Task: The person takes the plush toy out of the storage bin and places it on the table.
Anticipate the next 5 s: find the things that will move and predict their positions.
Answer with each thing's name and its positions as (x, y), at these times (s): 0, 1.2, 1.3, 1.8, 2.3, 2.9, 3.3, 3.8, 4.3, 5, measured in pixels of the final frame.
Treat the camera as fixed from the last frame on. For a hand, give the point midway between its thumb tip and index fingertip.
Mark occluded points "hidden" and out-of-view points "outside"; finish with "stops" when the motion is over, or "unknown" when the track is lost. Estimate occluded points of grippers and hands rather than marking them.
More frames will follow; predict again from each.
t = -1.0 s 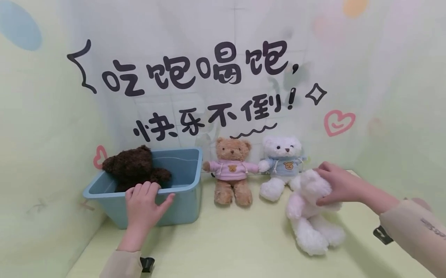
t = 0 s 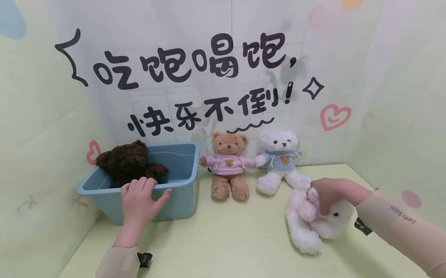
pale pink plush toy: (314, 216) (305, 213) (305, 212) (303, 213) (296, 212) (296, 209) (293, 203) (305, 209) (311, 210) (310, 207)
right hand: (315, 203) (302, 199) (303, 200) (299, 193) (291, 187) (277, 182) (272, 175) (289, 181) (283, 176) (276, 175)

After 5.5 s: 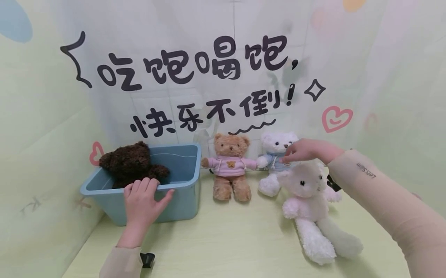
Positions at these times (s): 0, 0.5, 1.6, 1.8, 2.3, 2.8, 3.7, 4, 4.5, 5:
left hand: (159, 189) (158, 193) (151, 204) stops
right hand: (277, 160) (260, 137) (211, 132) (203, 131) (177, 130) (150, 135) (115, 151) (114, 154) (116, 165) (117, 169)

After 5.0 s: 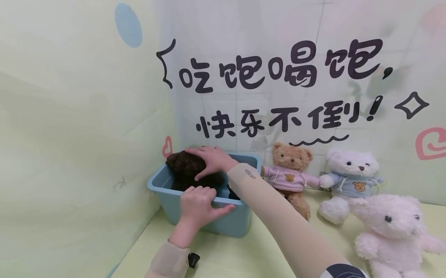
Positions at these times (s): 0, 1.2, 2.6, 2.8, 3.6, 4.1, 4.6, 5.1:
dark brown teddy bear: (193, 176) (193, 176) (195, 176) (195, 176) (199, 176) (201, 172) (202, 160) (220, 141)
right hand: (184, 164) (188, 159) (188, 162) (187, 158) (188, 162) (188, 154) (191, 132) (209, 104)

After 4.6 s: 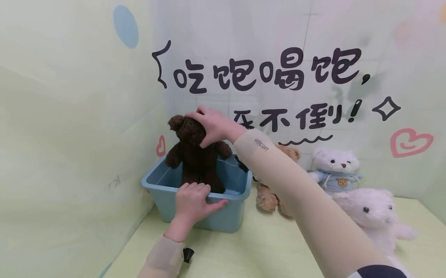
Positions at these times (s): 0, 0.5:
dark brown teddy bear: (199, 157) (216, 138)
right hand: (186, 130) (205, 104)

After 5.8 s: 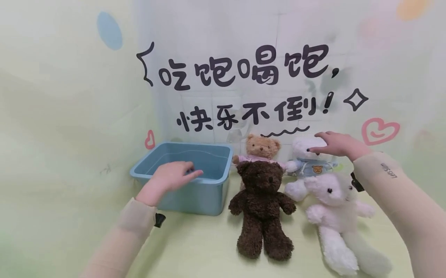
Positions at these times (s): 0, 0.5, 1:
left hand: (191, 174) (195, 137) (189, 132)
right hand: (306, 143) (320, 143) (323, 142)

